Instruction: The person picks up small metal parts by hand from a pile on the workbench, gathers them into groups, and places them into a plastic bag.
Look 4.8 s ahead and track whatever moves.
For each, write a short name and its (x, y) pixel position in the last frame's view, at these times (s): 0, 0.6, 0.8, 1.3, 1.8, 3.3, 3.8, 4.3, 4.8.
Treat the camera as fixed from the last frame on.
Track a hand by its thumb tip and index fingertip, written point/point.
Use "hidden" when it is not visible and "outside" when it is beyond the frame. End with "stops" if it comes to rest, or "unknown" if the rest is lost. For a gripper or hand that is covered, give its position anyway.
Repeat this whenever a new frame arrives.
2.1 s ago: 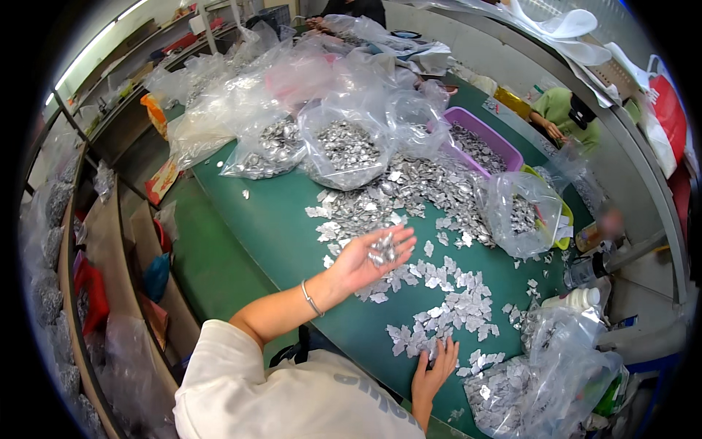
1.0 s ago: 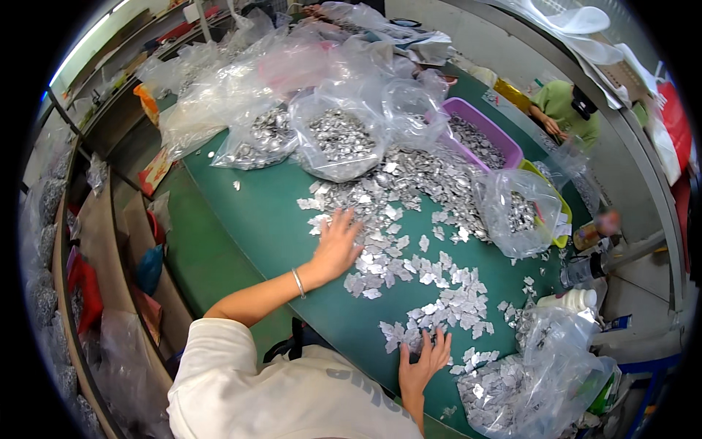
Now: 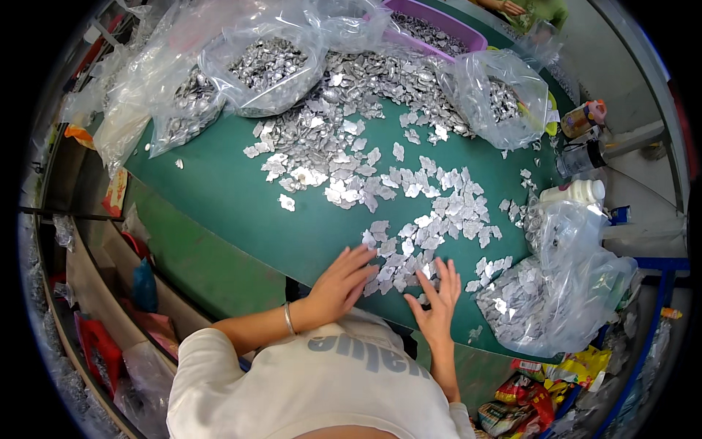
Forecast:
handful of flat silver metal parts: (399, 267) (399, 269) (399, 269) (399, 269) (375, 292) (364, 312) (350, 312) (350, 321) (354, 321)
left hand: (364, 288)/(378, 269) (364, 331)/(375, 324) (361, 319)/(374, 327) (358, 293)/(378, 307) (353, 286)/(376, 298) (358, 287)/(382, 304) (357, 293)/(374, 306) (357, 303)/(368, 309) (358, 303)/(381, 313)
right hand: (405, 296)/(411, 275) (405, 307)/(428, 283) (394, 309)/(420, 285) (360, 342)/(358, 321) (360, 326)/(360, 300) (378, 323)/(387, 296) (355, 345)/(348, 329) (367, 319)/(364, 312) (389, 317)/(386, 310)

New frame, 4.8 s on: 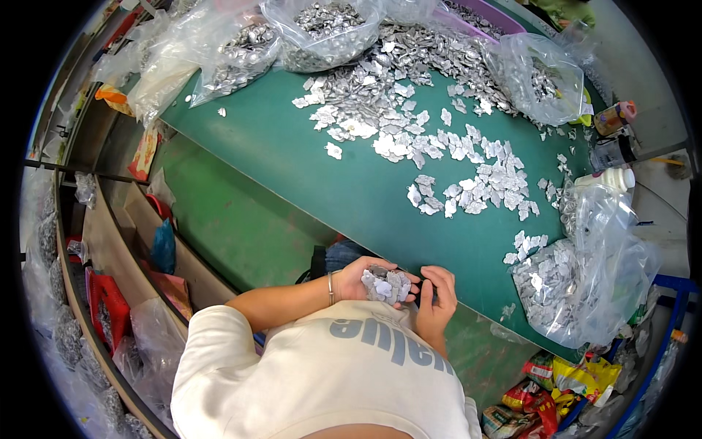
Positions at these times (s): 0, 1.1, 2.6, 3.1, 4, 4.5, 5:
handful of flat silver metal parts: (386, 285) (437, 202) (403, 163) (432, 191) (599, 280) hidden hidden
handful of flat silver metal parts: hidden hidden hidden hidden hidden (471, 190) (448, 206)
left hand: (394, 265)/(415, 279) (442, 179)/(463, 182) (402, 139)/(423, 134) (441, 165)/(461, 165) (627, 274)/(622, 273) (441, 193)/(446, 165) (416, 221)/(437, 198)
right hand: (426, 280)/(423, 273) (453, 261)/(455, 254) (451, 258)/(452, 252) (450, 258)/(452, 252) (450, 255)/(454, 249) (490, 208)/(506, 193) (435, 227)/(450, 199)

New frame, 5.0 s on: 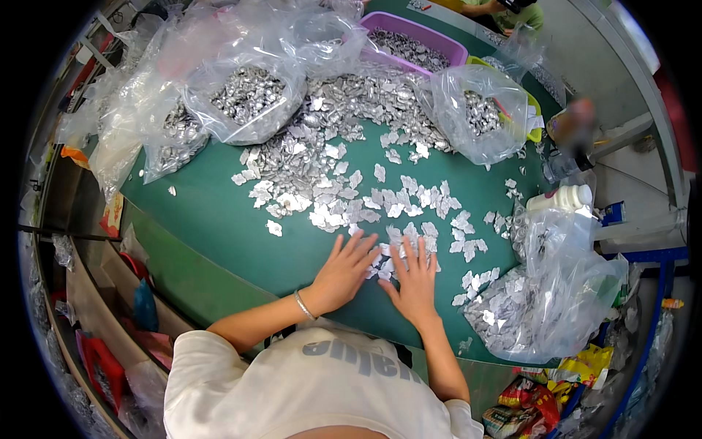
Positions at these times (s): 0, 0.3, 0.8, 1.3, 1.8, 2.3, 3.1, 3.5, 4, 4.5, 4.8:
handful of flat silver metal parts: (393, 258) (387, 274) (384, 281) (380, 284) (367, 293) (352, 322) (339, 327) (349, 332) (337, 329) (326, 318) (331, 320)
left hand: (364, 277)/(380, 254) (357, 300)/(378, 279) (355, 300)/(369, 281) (342, 329)/(358, 333) (348, 295)/(376, 310) (340, 296)/(369, 313) (346, 302)/(363, 320) (346, 301)/(367, 319) (339, 298)/(361, 318) (332, 299)/(346, 307) (336, 301)/(353, 306)
right hand: (383, 279)/(394, 250) (393, 297)/(401, 274) (396, 312)/(408, 288) (384, 322)/(401, 295) (353, 357)/(348, 340) (357, 329)/(361, 299) (342, 350)/(336, 339) (358, 296)/(363, 291) (452, 330)/(456, 323) (538, 348)/(540, 348) (545, 349)/(545, 347)

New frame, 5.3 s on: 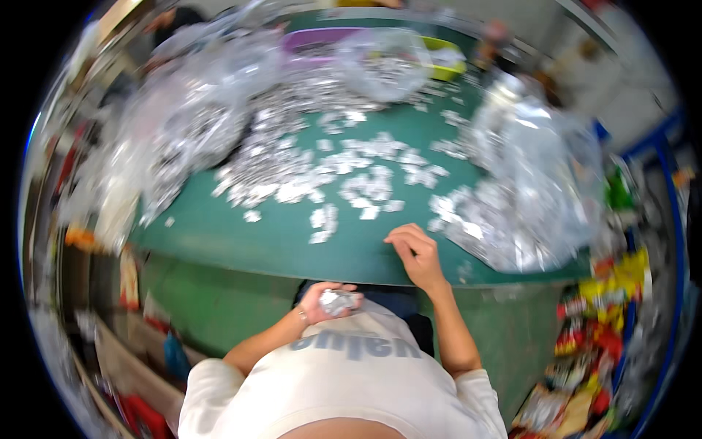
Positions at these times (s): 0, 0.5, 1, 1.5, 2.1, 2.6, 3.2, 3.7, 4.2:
handful of flat silver metal parts: (339, 302) (343, 300) (331, 300) (306, 306) (303, 307) (302, 298) (430, 225) (554, 172) hidden
left hand: (337, 283)/(350, 287) (332, 271)/(359, 282) (330, 283)/(350, 289) (301, 284)/(315, 285) (295, 293)/(302, 287) (292, 280)/(297, 270) (434, 200)/(446, 193) (558, 144)/(552, 140) (385, 174)/(395, 166)
right hand: (396, 240)/(396, 238) (329, 269)/(320, 247) (343, 294)/(336, 287) (350, 278)/(343, 272) (331, 305)/(323, 287) (321, 301)/(309, 308) (440, 254)/(448, 232) (563, 188)/(563, 182) (452, 204)/(453, 186)

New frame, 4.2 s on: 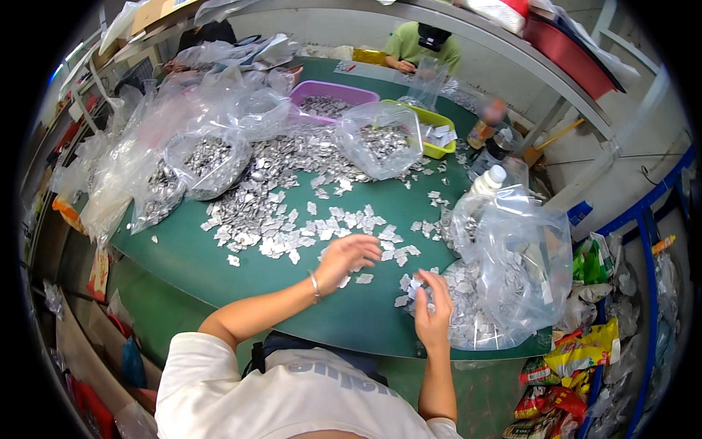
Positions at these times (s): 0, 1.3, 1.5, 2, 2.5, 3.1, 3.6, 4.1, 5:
handful of flat silver metal parts: hidden (332, 299) (329, 304) (325, 306) (321, 315) (310, 336) (305, 353) (315, 355) (276, 352)
left hand: (367, 248)/(377, 242) (313, 334)/(327, 320) (315, 361)/(328, 359) (313, 318)/(348, 347) (323, 328)/(344, 341) (306, 322)/(332, 335) (312, 329)/(333, 344) (317, 326)/(343, 342) (274, 332)/(293, 333)
right hand: (422, 286)/(427, 271) (344, 334)/(352, 305) (341, 334)/(347, 306) (331, 336)/(340, 310) (328, 358)/(328, 345) (301, 335)/(300, 311) (312, 374)/(301, 358) (324, 311)/(324, 292) (325, 343)/(321, 338)

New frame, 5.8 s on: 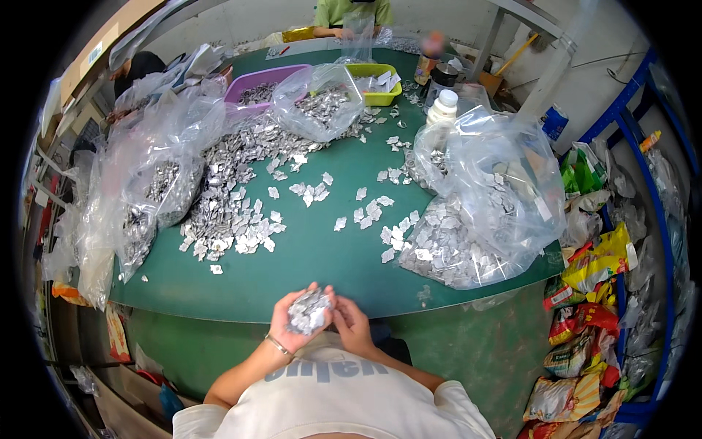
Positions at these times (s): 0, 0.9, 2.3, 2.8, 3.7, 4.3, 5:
small group of flat silver metal parts: (384, 223) (384, 223) (354, 243) (351, 255) stops
left hand: (303, 290)/(312, 282) (432, 198)/(450, 183) (343, 235)/(357, 223) (409, 240)/(420, 222) (408, 237)/(407, 230) (391, 237)/(393, 226) (309, 203)/(306, 182)
right hand: (333, 311)/(331, 297) (377, 293)/(386, 275) (354, 241)/(370, 218) (422, 240)/(427, 235) (421, 239)/(423, 234) (420, 237)/(420, 229) (331, 214)/(333, 191)

